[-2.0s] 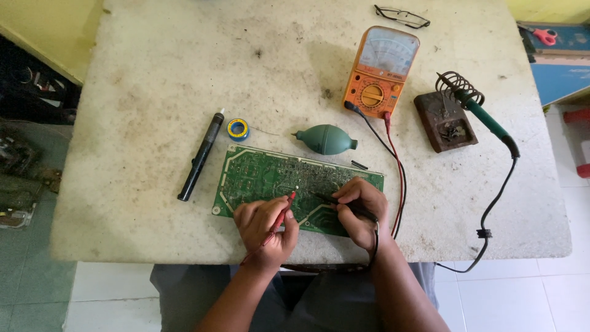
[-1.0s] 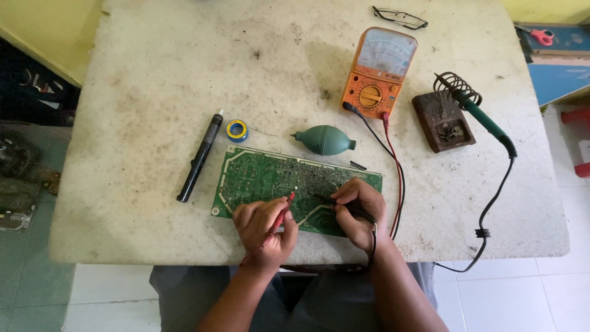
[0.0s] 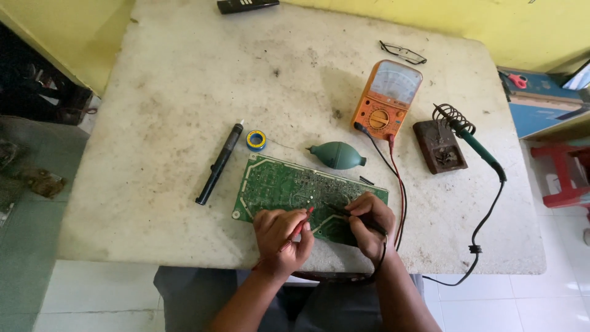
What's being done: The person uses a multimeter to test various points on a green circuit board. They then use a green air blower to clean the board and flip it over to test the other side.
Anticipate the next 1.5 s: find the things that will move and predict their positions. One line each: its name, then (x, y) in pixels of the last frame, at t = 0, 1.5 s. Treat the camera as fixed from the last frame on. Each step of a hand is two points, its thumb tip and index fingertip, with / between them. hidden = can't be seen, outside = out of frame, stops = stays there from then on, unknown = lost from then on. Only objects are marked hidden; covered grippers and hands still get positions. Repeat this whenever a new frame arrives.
black multimeter probe: (358, 218) (425, 241)
right hand: (355, 216)/(356, 219) (388, 233)/(398, 226)

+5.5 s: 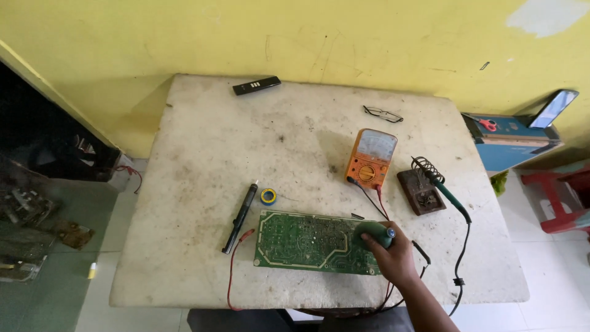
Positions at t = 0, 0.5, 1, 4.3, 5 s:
green rubber air blower: (372, 234) (381, 243) (371, 252) (280, 219) (310, 249)
right hand: (365, 238)/(371, 232) (377, 244)/(381, 239) (365, 257)/(374, 235) (307, 198)/(278, 206) (345, 246)/(309, 242)

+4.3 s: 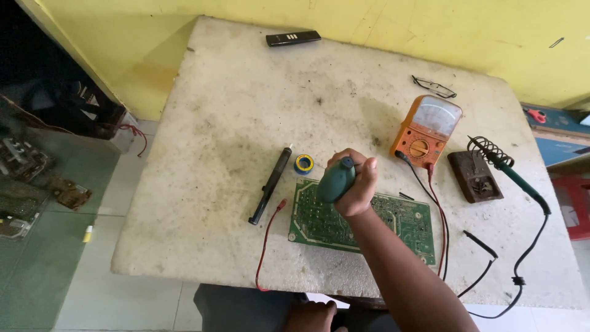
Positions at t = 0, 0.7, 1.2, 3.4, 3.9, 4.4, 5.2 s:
green and brown circuit board: (362, 221) (362, 221) (362, 221) (362, 221) (362, 221) (363, 229) (368, 201)
green rubber air blower: (336, 181) (383, 222) (482, 253) (366, 149) (369, 170) stops
left hand: (345, 330)/(329, 318) (344, 331)/(339, 309) outside/(334, 309) unknown
right hand: (374, 158)/(330, 167) (430, 221)/(375, 213) (547, 271)/(487, 250) (360, 137)/(365, 141) (372, 188)/(370, 174) (385, 211)/(380, 203) (402, 211)/(397, 217)

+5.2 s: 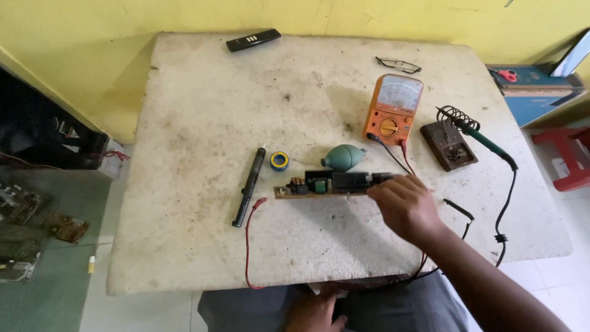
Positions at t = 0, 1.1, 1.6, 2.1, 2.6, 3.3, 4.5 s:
green and brown circuit board: (343, 185) (341, 212) stops
red multimeter probe: (259, 203) (259, 203) (259, 203) (259, 209) (338, 228) (340, 221) (349, 217)
black multimeter probe: (458, 208) (458, 208) (455, 208) (445, 214) (433, 223) (395, 237) (392, 231)
left hand: (347, 320)/(342, 294) (339, 301)/(320, 314) (279, 230)/(259, 216) (260, 205)/(262, 200) (343, 229)/(339, 219) (345, 223)/(340, 218) (357, 218)/(352, 217)
right hand: (375, 190)/(370, 196) (446, 213)/(457, 211) (465, 208)/(454, 203) (447, 210)/(445, 207) (431, 226)/(435, 225) (391, 234)/(396, 235) (388, 228)/(392, 226)

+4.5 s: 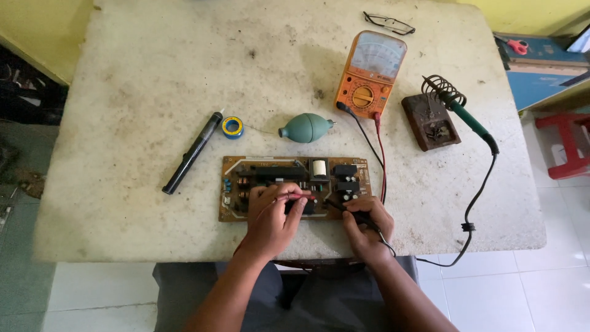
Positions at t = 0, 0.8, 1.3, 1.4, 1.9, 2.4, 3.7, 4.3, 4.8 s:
red multimeter probe: (295, 196) (296, 197) (297, 198) (297, 198) (297, 198) (297, 197) (297, 197) (297, 199) (271, 195)
left hand: (306, 198)/(303, 196) (309, 198)/(304, 194) (309, 198)/(303, 193) (309, 198)/(303, 194) (308, 198)/(302, 193) (308, 198)/(302, 193) (307, 198)/(302, 193) (301, 199)/(299, 195) (279, 191)/(276, 190)

